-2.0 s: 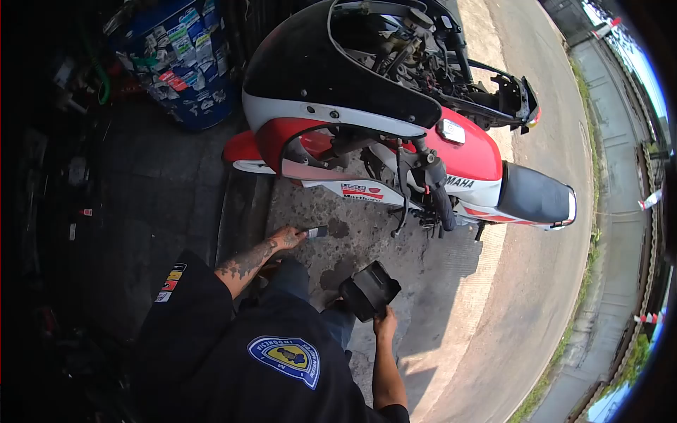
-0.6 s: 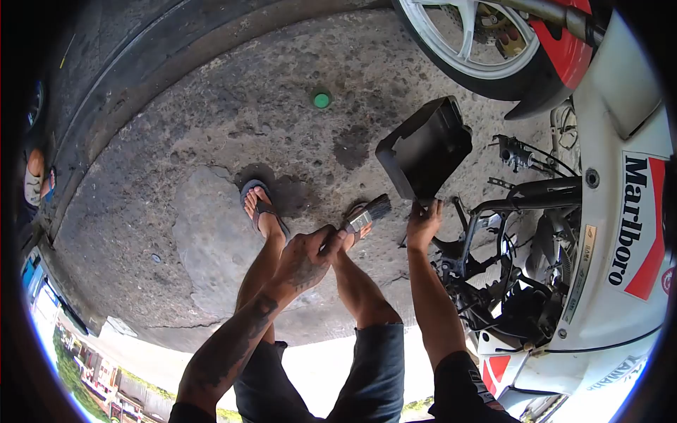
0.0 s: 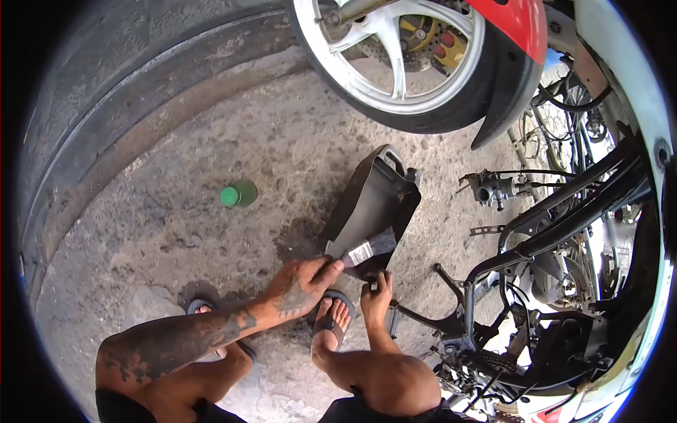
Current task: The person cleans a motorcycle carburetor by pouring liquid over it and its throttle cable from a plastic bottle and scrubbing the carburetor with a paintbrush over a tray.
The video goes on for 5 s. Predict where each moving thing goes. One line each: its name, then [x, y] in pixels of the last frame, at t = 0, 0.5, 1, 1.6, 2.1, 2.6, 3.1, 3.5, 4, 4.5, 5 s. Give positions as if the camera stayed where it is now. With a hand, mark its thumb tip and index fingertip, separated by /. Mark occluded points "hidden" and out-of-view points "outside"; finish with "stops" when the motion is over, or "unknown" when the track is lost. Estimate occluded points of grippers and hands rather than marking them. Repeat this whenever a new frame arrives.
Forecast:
black plastic tray: [372, 211] [394, 235] [394, 235] [394, 235] [394, 235] [383, 222] [409, 220] stops
paintbrush: [358, 255] [396, 262] [395, 287] [409, 283] [410, 248] [413, 231] [409, 246] [402, 268] stops
green plastic bottle: [240, 195] [240, 195] [240, 195] [240, 195] [240, 195] [240, 195] [240, 195] [240, 195] [240, 195] [361, 278] [526, 332]
metal carburetor with hose: [491, 188] [491, 188] [491, 188] [473, 195] [483, 180] [493, 190] [482, 184] stops
throttle cable with slide: [532, 185] [532, 185] [532, 185] [521, 194] [534, 200] [543, 209] [533, 202] [528, 190] [533, 189] [528, 192] [528, 183]
left hand: [342, 269]/[332, 274] [370, 284]/[368, 269] [485, 219]/[475, 158] [484, 181]/[477, 179] [505, 167]/[489, 176] [526, 194]/[504, 173] [507, 174]/[495, 184] [505, 178]/[490, 184] [510, 175]/[495, 175] [494, 186]/[491, 173] [501, 166]/[488, 168]
right hand: [372, 285]/[375, 275] [393, 287]/[379, 266] [394, 301]/[395, 300] [403, 299]/[403, 290] [406, 275]/[416, 258] [401, 245]/[414, 235] [413, 264]/[417, 257] [398, 271]/[398, 264] [244, 203]/[247, 181] [349, 306]/[360, 277] [506, 374]/[541, 362]

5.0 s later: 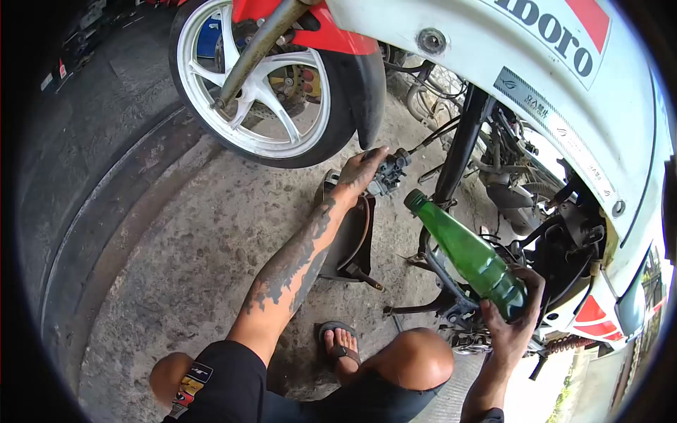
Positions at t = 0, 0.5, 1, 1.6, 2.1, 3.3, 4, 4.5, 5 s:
green plastic bottle: [472, 257] [451, 169] [459, 146] [481, 144] [479, 161] [470, 152] [466, 166] [462, 175] [456, 171]
left hand: [388, 148]/[387, 156] [389, 142]/[389, 166] [387, 146]/[388, 164] [392, 156]/[394, 164] [377, 148]/[391, 167] [372, 146]/[391, 158] [380, 158]/[395, 172] [367, 158]/[391, 173] [370, 159]/[398, 173]
right hand: [487, 302]/[516, 274] [453, 192]/[494, 135] [436, 159]/[480, 123] [479, 139]/[509, 123] [483, 158]/[511, 138] [472, 147]/[499, 123] [468, 167]/[495, 135] [453, 179]/[488, 141] [446, 175]/[481, 135]

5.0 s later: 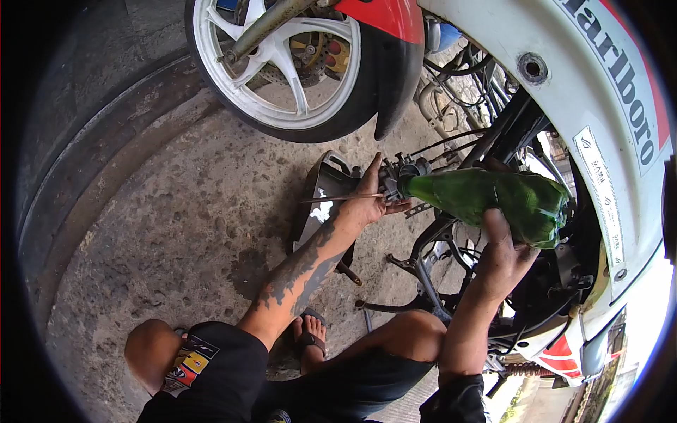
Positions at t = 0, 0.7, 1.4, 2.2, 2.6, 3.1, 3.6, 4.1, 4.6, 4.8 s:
green plastic bottle: [491, 201] [503, 202] [484, 206] [482, 206] [491, 207] [502, 200] [496, 189] [494, 192] [487, 187] [491, 190]
left hand: [381, 153]/[405, 173] [379, 155]/[405, 174] [373, 159]/[398, 165] [380, 158]/[392, 148] [379, 155]/[391, 154] [374, 164]/[400, 169] [376, 161]/[394, 159] [392, 161]/[395, 159] [390, 161]/[395, 160] [393, 165]/[401, 164]
right hand: [485, 206]/[523, 172] [502, 207]/[531, 183] [485, 214]/[522, 179] [479, 216]/[518, 176] [488, 216]/[523, 181] [502, 203]/[535, 182] [488, 195]/[521, 177] [494, 193]/[525, 171] [486, 192]/[518, 165] [479, 196]/[518, 172]

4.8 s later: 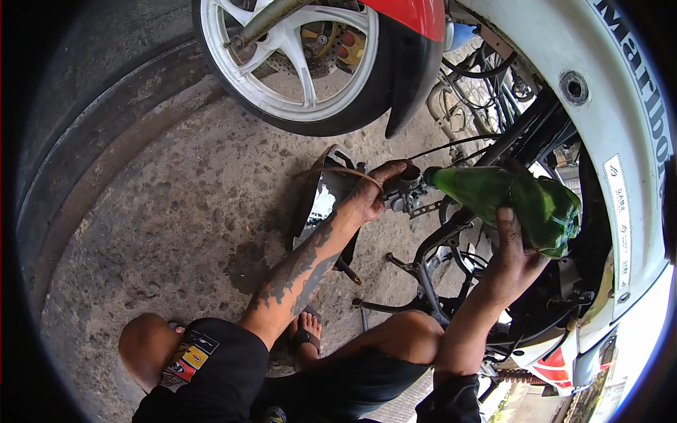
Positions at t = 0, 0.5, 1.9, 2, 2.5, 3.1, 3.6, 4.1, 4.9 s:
green plastic bottle: [508, 202] [463, 265] [224, 215] [219, 210] [231, 214] hidden hidden hidden [319, 304]
metal carburetor with hose: [403, 188] [403, 176] [410, 157] [412, 156] [408, 159] [404, 176] [403, 179] [400, 175] [407, 176]
throttle cable with slide: hidden [447, 163] hidden hidden [446, 146] [447, 160] stops
left hand: [402, 164]/[410, 164] [400, 151]/[405, 158] [410, 142]/[406, 150] [410, 141]/[407, 150] [401, 136]/[406, 147] [391, 174]/[395, 160] [386, 168]/[399, 169] [370, 152]/[404, 166] [389, 166]/[403, 171]
right hand: [496, 208]/[535, 185] [460, 290]/[476, 223] [223, 223]/[209, 211] [218, 221]/[205, 210] [214, 227]/[208, 211] [285, 295]/[280, 284] [311, 310]/[305, 301] [322, 300]/[307, 288] [322, 317]/[313, 291]

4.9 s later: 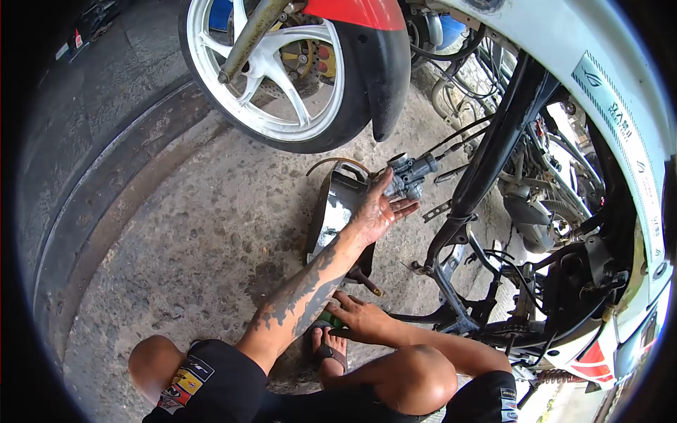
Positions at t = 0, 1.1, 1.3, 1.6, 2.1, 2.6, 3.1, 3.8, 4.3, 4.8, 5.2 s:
black plastic tray: [343, 220] [343, 220] [343, 220] [343, 220] [343, 220] [343, 220] [343, 220] [343, 220] [348, 225] [339, 220] [280, 236]
metal carburetor with hose: [405, 177] [388, 163] [388, 168] [386, 166] [385, 173] [382, 180] [335, 178] [283, 187] [282, 200] [272, 202] [239, 236]
throttle cable with slide: [445, 154] [440, 155] [436, 160] [435, 161] [433, 161] [428, 167] [429, 169] [440, 170] stops
left hand: [383, 169]/[402, 172] [401, 181]/[378, 154] [404, 191]/[379, 154] [402, 190]/[375, 151] [394, 174]/[383, 167] [374, 174]/[385, 180] [321, 173]/[342, 180] [259, 178]/[292, 181] [266, 180]/[282, 190] [257, 179]/[269, 191] [231, 221]/[237, 226]
right hand: [337, 329]/[326, 304] [504, 184]/[500, 185] [449, 190]/[431, 161] [431, 179]/[424, 155] [424, 171]/[425, 154] [425, 178]/[421, 161] [438, 166]/[433, 155] [544, 240]/[534, 221] [393, 257]/[387, 260] [367, 234]/[367, 228] [317, 242]/[318, 237]

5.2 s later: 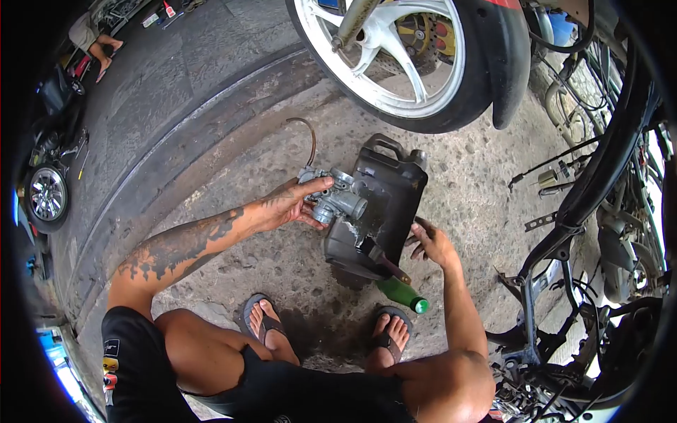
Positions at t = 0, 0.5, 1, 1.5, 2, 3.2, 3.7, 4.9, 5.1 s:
black plastic tray: [378, 209] [378, 213] [378, 208] [434, 212] [455, 212] [455, 212] [468, 207] [474, 192] [474, 192]
green plastic bottle: [401, 293] [401, 293] [401, 293] [401, 293] [401, 293] [461, 294] [474, 300] [589, 279] [595, 284]
metal carburetor with hose: [334, 198] [378, 188] [392, 195] [426, 195] [450, 200] [460, 184] stops
throttle cable with slide: [550, 176] [550, 176] [550, 176] [550, 176] [550, 176] [550, 176] [550, 176] [550, 176] [566, 167]
left hand: [329, 180]/[334, 189] [389, 185]/[371, 174] [403, 200]/[378, 173] [431, 222]/[417, 188] [451, 221]/[452, 190] [464, 148]/[456, 143] [438, 224]/[426, 230] [562, 192]/[563, 153] [571, 187]/[569, 165]
right hand: [415, 225]/[415, 221] [396, 262]/[396, 255] [409, 222]/[425, 202] [455, 236]/[460, 227] [473, 272]/[480, 265] [446, 314]/[454, 292] [453, 333]/[483, 305] [575, 335]/[594, 316] [588, 343]/[596, 329]

